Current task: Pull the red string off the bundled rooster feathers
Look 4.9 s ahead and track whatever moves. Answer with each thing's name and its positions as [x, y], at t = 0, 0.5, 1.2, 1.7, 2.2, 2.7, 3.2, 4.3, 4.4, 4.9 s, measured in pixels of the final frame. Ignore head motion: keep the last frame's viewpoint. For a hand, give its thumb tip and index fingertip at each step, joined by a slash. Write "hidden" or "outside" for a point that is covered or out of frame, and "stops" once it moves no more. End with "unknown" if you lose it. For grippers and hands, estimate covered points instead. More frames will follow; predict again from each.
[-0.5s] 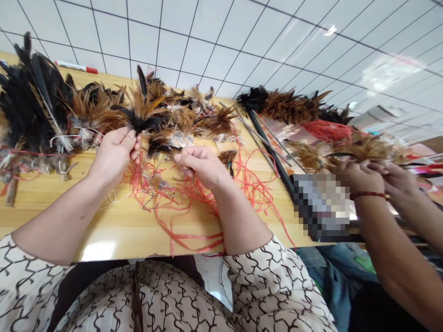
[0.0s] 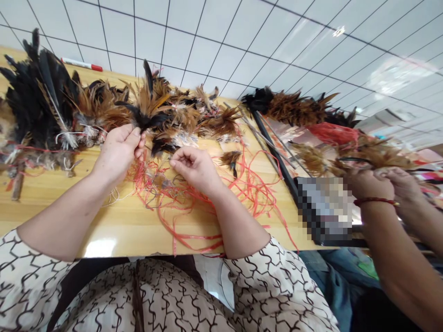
brown and black feather bundle: [147, 109] [152, 114] [157, 115] [171, 134] [174, 135] [178, 142] [174, 135] [198, 159] [199, 164] [182, 136]
left hand: [142, 130]/[143, 138] [148, 132]/[147, 142] [152, 131]/[154, 141] [165, 151]/[162, 160] [168, 155]/[161, 163] [172, 168]/[163, 169] [155, 154]/[150, 157] [167, 164]/[159, 177] [170, 167]/[161, 179] [166, 151]/[163, 163]
right hand: [169, 162]/[173, 167] [161, 166]/[156, 172] [167, 156]/[175, 171] [164, 157]/[169, 171] [189, 142]/[191, 152] [181, 148]/[186, 154] [171, 163]/[167, 172] [198, 141]/[193, 138] [189, 146]/[178, 141] [181, 151]/[183, 156]

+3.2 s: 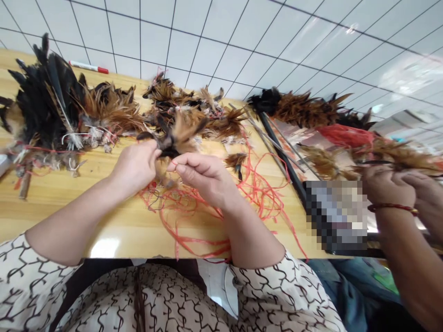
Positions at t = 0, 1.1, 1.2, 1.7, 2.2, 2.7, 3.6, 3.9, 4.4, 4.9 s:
brown and black feather bundle: [177, 136] [202, 162] [202, 167] [186, 138] [178, 143] [184, 147] [177, 133] [172, 130] [170, 131] [166, 129]
left hand: [158, 155]/[152, 159] [169, 166]/[162, 179] [172, 169]/[164, 182] [169, 153]/[165, 165] [164, 156]/[159, 166] [169, 161]/[159, 171] [177, 151]/[160, 160] [171, 153]/[153, 157] [169, 151]/[154, 156] [163, 148]/[150, 152]
right hand: [173, 165]/[169, 175] [201, 143]/[197, 140] [193, 149]/[181, 143] [185, 153]/[186, 158] [172, 170]/[180, 178] [177, 166]/[187, 174] [170, 157]/[173, 160] [167, 158]/[171, 163] [172, 161]/[171, 164] [179, 157]/[175, 162]

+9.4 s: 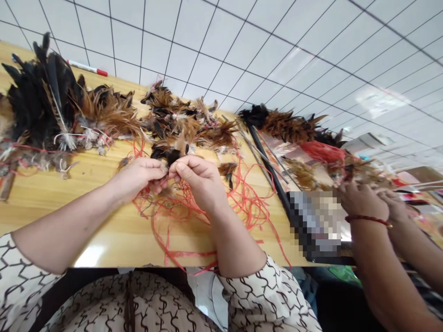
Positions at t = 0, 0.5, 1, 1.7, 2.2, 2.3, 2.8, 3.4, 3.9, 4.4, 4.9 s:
brown and black feather bundle: [176, 153] [174, 152] [173, 153] [168, 157] [166, 162] [166, 163] [167, 165] [169, 165] [166, 162] stops
short red string: [170, 174] [165, 174] [164, 175] [165, 178] hidden hidden hidden hidden hidden hidden [160, 170]
left hand: [172, 173]/[166, 180] [165, 177]/[165, 179] [167, 175]/[164, 181] [166, 177]/[159, 184] [158, 168]/[168, 169] [159, 168]/[164, 175] [155, 179]/[156, 186] [158, 172]/[165, 168] [153, 178]/[166, 176] [157, 176]/[157, 179] [150, 171]/[152, 172]
right hand: [173, 163]/[173, 174] [166, 178]/[162, 177] [163, 178]/[160, 181] [161, 177]/[171, 180] [158, 178]/[166, 180] [155, 179]/[166, 180] [162, 182]/[168, 177] [158, 183]/[165, 183] [160, 181]/[162, 186] [165, 174]/[162, 184] [168, 169]/[169, 178]

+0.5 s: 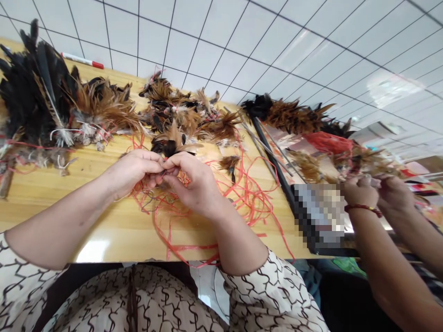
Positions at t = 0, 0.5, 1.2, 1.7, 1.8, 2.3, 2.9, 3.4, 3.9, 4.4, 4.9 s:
brown and black feather bundle: [174, 146] [173, 147] [168, 151] [166, 157] [166, 157] [167, 160] [169, 159] [167, 157] [166, 155] [165, 156] [162, 153]
left hand: [165, 172]/[165, 174] [168, 169]/[164, 176] [166, 172]/[160, 179] [158, 163]/[169, 164] [159, 163]/[164, 170] [156, 174]/[157, 181] [158, 167]/[165, 162] [153, 173]/[166, 171] [157, 171]/[157, 175] [150, 166]/[152, 167] [152, 164]/[154, 161]
right hand: [167, 173]/[162, 172] [163, 173]/[160, 176] [161, 172]/[172, 175] [158, 173]/[167, 175] [156, 174]/[167, 175] [162, 177]/[169, 172] [159, 179]/[166, 178] [161, 176]/[162, 182] [166, 169]/[163, 179] [168, 164]/[170, 173] [167, 166]/[168, 161]

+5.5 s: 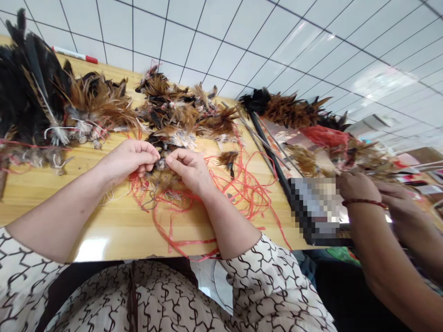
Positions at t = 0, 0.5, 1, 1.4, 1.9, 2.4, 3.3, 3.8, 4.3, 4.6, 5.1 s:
brown and black feather bundle: [163, 152] [164, 152] [166, 153] [170, 150] [171, 145] [171, 146] [167, 139] [139, 106] [91, 106] [62, 106] [71, 141]
left hand: [155, 161]/[157, 159] [162, 164]/[161, 163] [164, 161]/[162, 161] [164, 165]/[160, 164] [167, 158]/[159, 163] [169, 154]/[157, 158] [176, 158]/[162, 155] [134, 120]/[120, 121] unknown
right hand: [162, 157]/[169, 166] [166, 157]/[172, 155] [169, 153]/[169, 161] [173, 151]/[178, 167] [179, 144]/[181, 162] [168, 156]/[172, 169] [166, 154]/[167, 166] [175, 147]/[176, 157] [178, 143]/[180, 156] [185, 141]/[182, 150] [199, 132]/[197, 140]

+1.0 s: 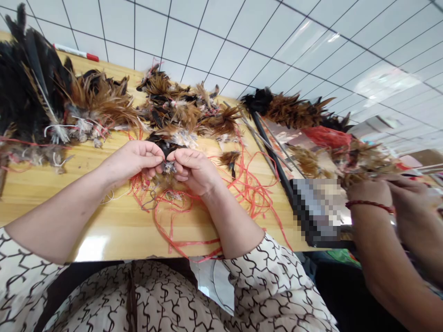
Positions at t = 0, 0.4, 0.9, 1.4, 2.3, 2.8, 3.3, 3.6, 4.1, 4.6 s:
brown and black feather bundle: [167, 152] [171, 149] [172, 144] [172, 146] [169, 138] [141, 104] [92, 104] [62, 104] [71, 139] [77, 168]
left hand: [165, 160]/[163, 161] [165, 165]/[161, 164] [168, 158]/[160, 162] [170, 154]/[158, 157] [178, 157]/[164, 155] [135, 118]/[121, 120] unknown
right hand: [170, 152]/[170, 160] [174, 150]/[179, 167] [180, 143]/[182, 161] [169, 156]/[173, 168] [167, 153]/[169, 165] [176, 146]/[177, 157] [180, 142]/[181, 155] [186, 140]/[183, 149] [201, 131]/[198, 139] [189, 145]/[190, 147]

